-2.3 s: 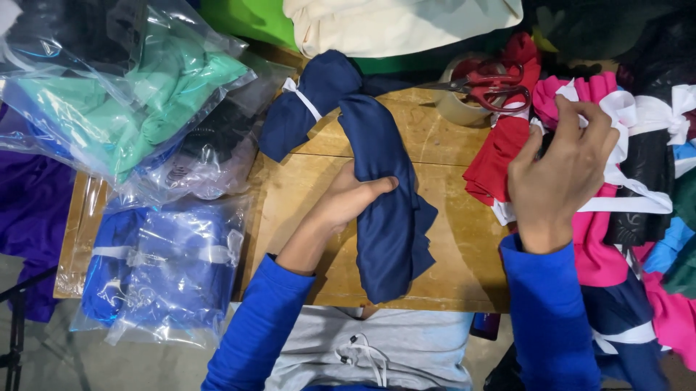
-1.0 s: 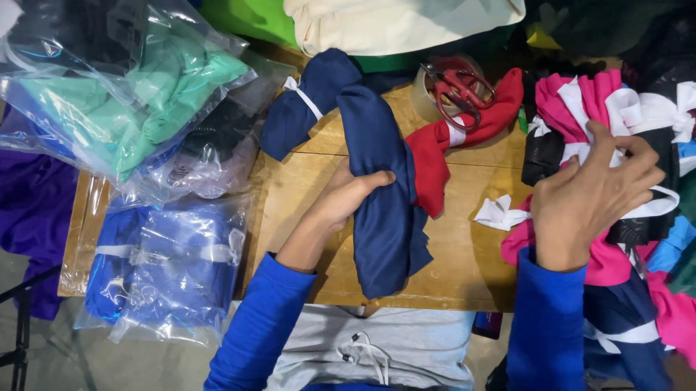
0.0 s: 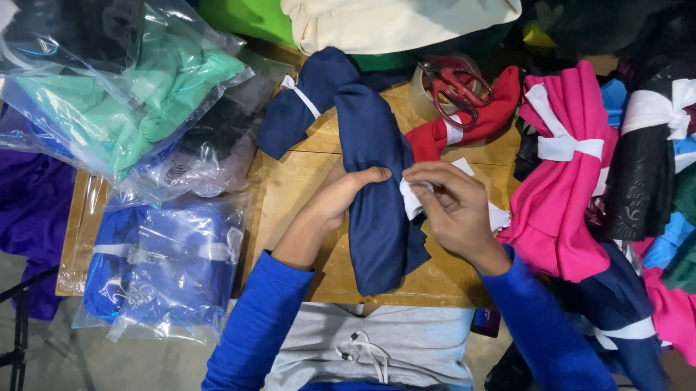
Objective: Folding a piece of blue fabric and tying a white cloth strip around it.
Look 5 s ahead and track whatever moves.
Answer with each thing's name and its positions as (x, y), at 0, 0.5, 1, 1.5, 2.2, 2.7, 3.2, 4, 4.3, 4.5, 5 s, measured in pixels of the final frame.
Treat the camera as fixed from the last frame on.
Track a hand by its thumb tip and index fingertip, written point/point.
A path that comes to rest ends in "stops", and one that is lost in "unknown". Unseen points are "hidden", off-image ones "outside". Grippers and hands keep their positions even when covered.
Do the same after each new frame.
white cloth strip: (419, 193) (428, 183) (494, 220) (494, 217) (488, 215) (480, 211) (488, 212) (453, 228) (439, 223) (497, 236) (495, 234)
red fabric bundle with white tie: (455, 130) (455, 130) (455, 130) (455, 130) (455, 130) (455, 130) (455, 130) (517, 129) stops
left hand: (395, 171)/(380, 157) (395, 193)/(392, 173) (408, 198)/(397, 163) (401, 199)/(402, 172) (391, 208)/(384, 191) (394, 181)/(373, 184) (387, 192)/(377, 184) (378, 189)/(381, 163) (383, 187)/(374, 147) (387, 189)/(378, 151) (376, 196)/(376, 155)
right hand: (415, 185)/(407, 176) (421, 176)/(422, 156) (421, 172)/(425, 157) (428, 171)/(425, 151) (414, 182)/(415, 209) (384, 209)/(400, 199) (421, 183)/(403, 191) (494, 154)/(508, 159) (456, 168)/(442, 156) (409, 192)/(397, 198) (451, 185)/(435, 134)

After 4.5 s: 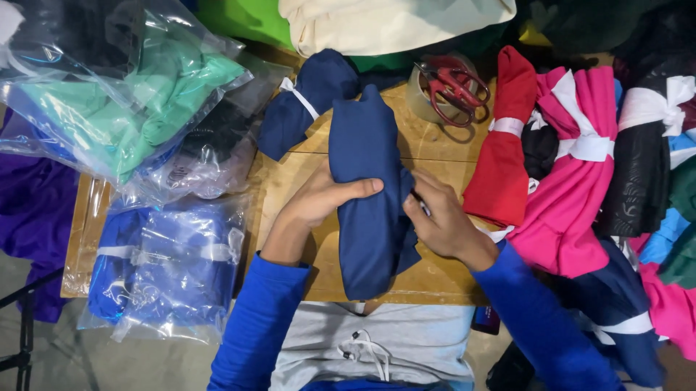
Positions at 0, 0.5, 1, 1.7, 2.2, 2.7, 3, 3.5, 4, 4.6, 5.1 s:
navy blue folded fabric: (372, 195) (372, 192) (375, 183) (395, 204) (393, 204) (409, 196) (406, 196) (401, 201) stops
white cloth strip: (495, 234) (492, 232) (446, 196) (361, 226) (357, 225) (359, 171) (348, 168) (380, 175) (396, 155) (428, 171) (427, 169)
left hand: (387, 189)/(377, 151) (375, 196)/(375, 155) (388, 185)/(373, 150) (405, 205)/(406, 172) (406, 199)/(406, 176) (358, 163)/(372, 156) (339, 172)/(357, 171) (384, 191)/(405, 168) (392, 173)/(400, 129) (391, 173)/(403, 146) (386, 164)/(402, 150)
right hand: (408, 191)/(396, 197) (449, 184)/(433, 134) (428, 171)/(435, 207) (397, 205)/(404, 169) (394, 212)/(393, 178) (404, 192)/(408, 168) (398, 192)/(408, 173) (398, 202)/(410, 187) (418, 205)/(424, 189) (447, 188)/(425, 164) (462, 172)/(440, 151)

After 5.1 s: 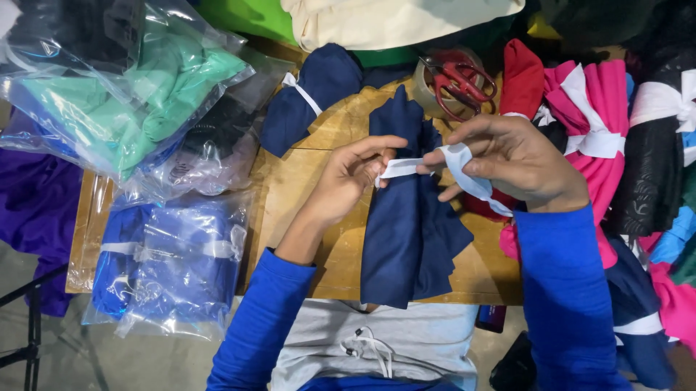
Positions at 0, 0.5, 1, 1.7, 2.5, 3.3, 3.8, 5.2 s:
white cloth strip: (430, 164) (368, 171) (431, 160) (405, 166) (390, 165) (391, 162) (398, 175) (432, 173)
left hand: (388, 159)/(404, 145) (358, 147)/(368, 117) (359, 142)/(371, 145) (397, 172)/(405, 134) (373, 145)/(382, 146) (359, 169)/(392, 134) (378, 159)/(388, 139) (333, 133)/(342, 158)
right hand: (465, 167)/(442, 145) (419, 159)/(405, 140) (451, 166)/(419, 143) (410, 144)/(402, 136) (428, 173)/(420, 188) (383, 173)/(394, 172) (418, 145)/(415, 142) (425, 146)/(425, 169)

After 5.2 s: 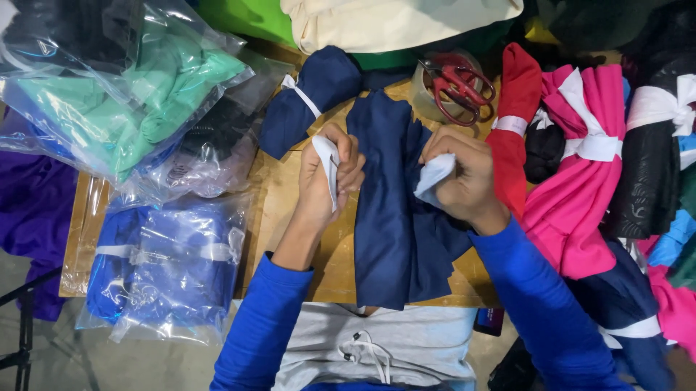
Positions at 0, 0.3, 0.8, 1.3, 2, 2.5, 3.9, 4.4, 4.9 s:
white cloth strip: (433, 176) (461, 170) (419, 174) (446, 150) (399, 161) (388, 159) (379, 170) (390, 158) (386, 156)
left hand: (334, 136)/(343, 160) (351, 144)/(352, 171) (366, 167)/(373, 162) (394, 166)/(408, 191) (388, 157)/(413, 153) (409, 189)/(404, 124) (382, 145)/(359, 165) (371, 139)/(348, 162) (366, 139)/(346, 164)
right hand: (426, 149)/(426, 172) (476, 130)/(438, 169) (423, 145)/(399, 153) (457, 119)/(422, 131) (429, 157)/(439, 158) (407, 160)/(419, 179) (395, 170)/(393, 176) (406, 167)/(401, 129) (434, 146)/(408, 140)

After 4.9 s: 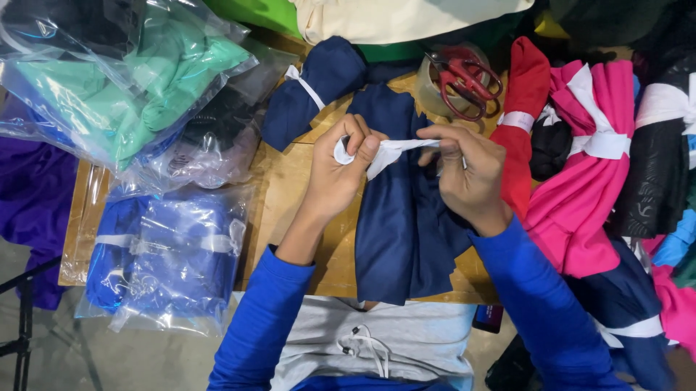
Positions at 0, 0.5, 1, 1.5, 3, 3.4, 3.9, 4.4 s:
white cloth strip: (391, 150) (409, 150) (411, 150) (413, 153) (392, 157) (401, 156) stops
left hand: (372, 132)/(351, 157) (316, 115)/(311, 136) (384, 162)/(378, 146) (385, 159)/(360, 177) (377, 150)/(364, 168) (388, 154)/(349, 170) (367, 154)/(337, 166) (360, 156)/(331, 173)
right hand: (442, 140)/(415, 134) (507, 108)/(468, 120) (539, 96)/(503, 111) (544, 93)/(514, 111) (406, 156)/(417, 167) (408, 160)/(442, 175) (419, 144)/(464, 168) (430, 134)/(470, 158)

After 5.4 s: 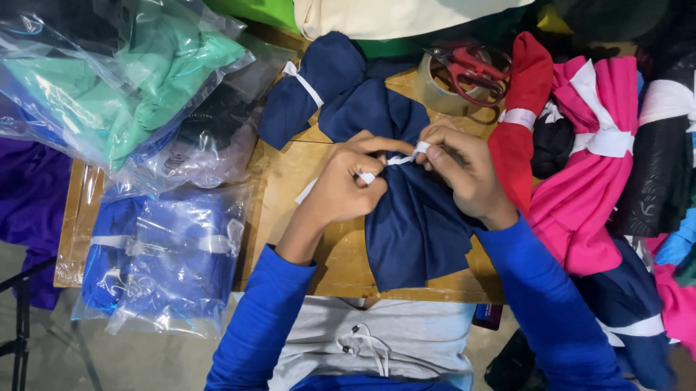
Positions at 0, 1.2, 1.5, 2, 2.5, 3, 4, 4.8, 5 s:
white cloth strip: (400, 159) (399, 148) (396, 142) (399, 144) (397, 147) (391, 159) (393, 155) (391, 167) (389, 168)
left hand: (381, 179)/(356, 191) (379, 172)/(360, 191) (381, 162)/(358, 190) (393, 171)/(364, 194) (393, 174)/(373, 196) (381, 171)/(350, 188) (373, 145)/(362, 179) (388, 159)/(411, 123) (382, 153)/(401, 127)
right hand: (428, 147)/(419, 163) (410, 149)/(406, 159) (407, 147)/(398, 146) (409, 142)/(407, 155) (392, 157)/(394, 161) (390, 161)/(392, 168) (404, 151)/(391, 164) (393, 173)/(386, 177) (391, 175)/(385, 181)

